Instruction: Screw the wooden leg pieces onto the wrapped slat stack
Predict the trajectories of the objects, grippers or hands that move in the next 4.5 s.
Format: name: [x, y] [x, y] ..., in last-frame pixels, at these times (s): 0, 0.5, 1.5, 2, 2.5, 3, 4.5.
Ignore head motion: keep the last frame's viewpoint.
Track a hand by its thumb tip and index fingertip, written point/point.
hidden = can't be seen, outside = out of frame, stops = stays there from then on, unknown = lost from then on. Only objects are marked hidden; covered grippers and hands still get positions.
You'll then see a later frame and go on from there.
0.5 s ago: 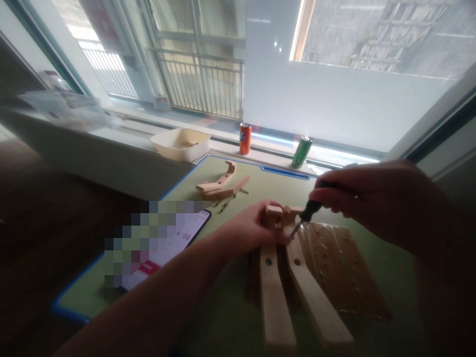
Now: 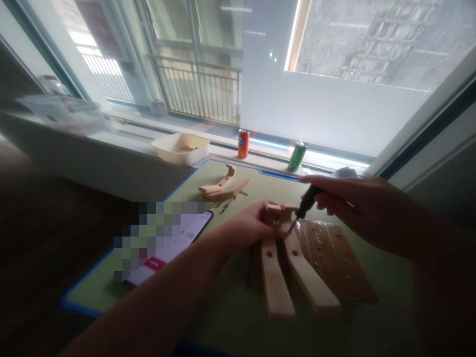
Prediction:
black-handled screwdriver: [305, 203] [300, 201] [302, 209] [300, 209] [304, 209] [322, 195] [309, 210]
left hand: [290, 237]/[285, 213] [290, 237]/[285, 213] [289, 237]/[287, 217] [290, 236]/[287, 215] [289, 236]/[286, 217] [283, 236]/[289, 213] [286, 218]/[289, 211]
right hand: [319, 202]/[301, 182] [306, 193]/[299, 178] [316, 201]/[292, 180] [296, 199]/[304, 193] [312, 201]/[307, 191] [335, 166]/[322, 173] [296, 230]/[305, 220]

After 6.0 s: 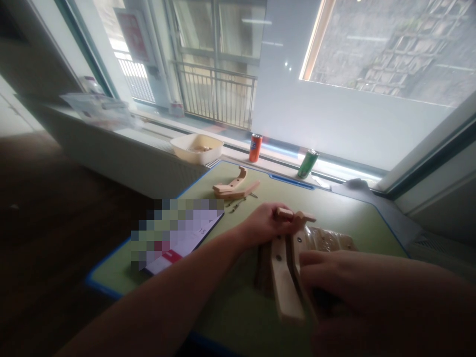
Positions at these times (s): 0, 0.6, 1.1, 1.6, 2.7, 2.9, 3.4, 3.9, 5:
black-handled screwdriver: [321, 296] [324, 295] [330, 289] [379, 240] [401, 226] [397, 225] [377, 246] [333, 245] [322, 244]
curved wooden leg piece: [301, 254] [299, 253] [301, 258] [308, 271] [315, 273] [313, 274] [314, 278] [311, 279] [309, 281]
left hand: [303, 227]/[296, 223] [304, 225]/[298, 224] [248, 208]/[241, 204] [247, 209]/[244, 209] [318, 253]/[315, 256] [318, 261]/[317, 263] [318, 270]/[320, 268] [315, 271]/[299, 265] [314, 268]/[301, 266]
right hand: [319, 349]/[300, 311] [323, 350]/[297, 306] [328, 336]/[315, 307] [367, 260]/[378, 253] [388, 249]/[389, 246] [384, 250]/[383, 245] [392, 207]/[421, 248] [350, 204]/[377, 233] [330, 212]/[362, 234]

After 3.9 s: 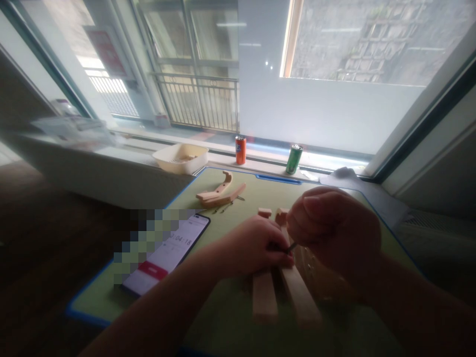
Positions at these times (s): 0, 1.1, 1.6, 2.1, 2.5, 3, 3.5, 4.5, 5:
black-handled screwdriver: [297, 242] [286, 242] [286, 243] [288, 224] [293, 224] [295, 228] [290, 227] [285, 221] [289, 230]
left hand: [295, 268]/[280, 264] [295, 265]/[283, 265] [292, 263]/[284, 265] [295, 255]/[284, 258] [294, 255]/[295, 262] [294, 243]/[301, 239] [297, 247]/[297, 233] [289, 242]/[293, 234] [291, 250]/[299, 233]
right hand: [307, 200]/[338, 224] [291, 209]/[323, 227] [287, 208]/[315, 224] [281, 216]/[272, 222] [307, 224]/[289, 208] [298, 216]/[298, 208] [293, 219]/[278, 205] [292, 219]/[275, 198] [289, 225]/[280, 211]

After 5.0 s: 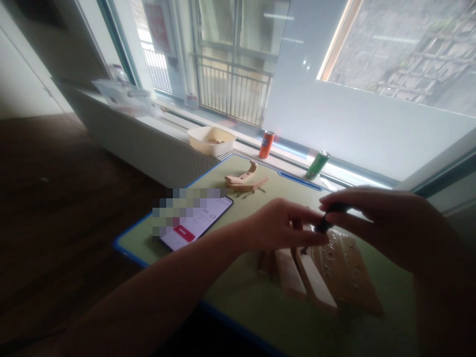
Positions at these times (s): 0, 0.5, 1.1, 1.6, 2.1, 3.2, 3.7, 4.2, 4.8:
black-handled screwdriver: [324, 224] [318, 221] [326, 225] [325, 225] [322, 226] [323, 223] [329, 213] [321, 211] [321, 210]
left hand: [323, 242]/[330, 230] [327, 242]/[319, 229] [330, 249]/[327, 231] [325, 249]/[324, 231] [323, 246]/[320, 231] [326, 243]/[320, 233] [322, 226]/[326, 216] [318, 224]/[319, 217] [323, 225]/[321, 216]
right hand: [327, 218]/[320, 205] [328, 217]/[327, 206] [327, 219]/[333, 213] [328, 220]/[330, 209] [326, 222]/[325, 209] [328, 218]/[330, 206] [338, 203]/[328, 190] [327, 206]/[320, 198] [327, 198]/[327, 204]

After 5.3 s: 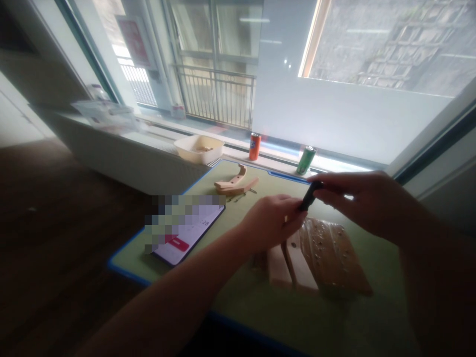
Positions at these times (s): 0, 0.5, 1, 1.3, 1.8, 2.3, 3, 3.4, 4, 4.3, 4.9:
black-handled screwdriver: [307, 199] [312, 202] [301, 202] [307, 203] [304, 207] [306, 197] [308, 212] [306, 214] [300, 213] [296, 211] [301, 214]
left hand: [307, 218]/[304, 216] [313, 212]/[305, 218] [313, 211]/[298, 218] [312, 219]/[305, 227] [312, 221]/[306, 227] [302, 213]/[304, 222] [307, 229]/[312, 235] [307, 232]/[307, 242] [302, 231]/[299, 230] [301, 230]/[308, 230] [297, 227]/[305, 226]
right hand: [319, 195]/[308, 186] [317, 193]/[319, 195] [299, 192]/[302, 198] [299, 193]/[319, 208] [308, 209]/[299, 203] [297, 197]/[306, 197] [304, 211]/[318, 214] [302, 215]/[316, 219] [295, 223]/[291, 207] [310, 208]/[292, 196] [310, 211]/[292, 203]

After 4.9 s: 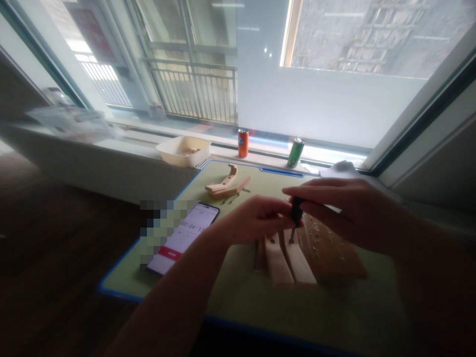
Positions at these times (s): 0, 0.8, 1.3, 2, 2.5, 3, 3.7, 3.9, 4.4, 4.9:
black-handled screwdriver: [296, 213] [296, 208] [294, 211] [290, 216] [347, 213] [330, 218] [325, 217] [324, 216] [325, 215] [344, 207]
curved wooden leg piece: [295, 251] [295, 251] [295, 251] [295, 251] [291, 247] [277, 256] [279, 261] stops
left hand: [293, 226]/[301, 223] [296, 225]/[294, 214] [295, 227]/[297, 221] [281, 215]/[288, 218] [288, 209]/[285, 200] [295, 215]/[294, 208] [296, 209]/[287, 212] [296, 212]/[291, 212] [296, 214]/[290, 207] [276, 187]/[281, 198]
right hand: [305, 210]/[286, 203] [290, 209]/[294, 202] [296, 206]/[291, 200] [288, 217]/[291, 212] [323, 188]/[328, 199] [313, 221]/[325, 229] [313, 218]/[321, 224] [312, 217]/[321, 225] [313, 217]/[321, 225] [331, 204]/[335, 213]

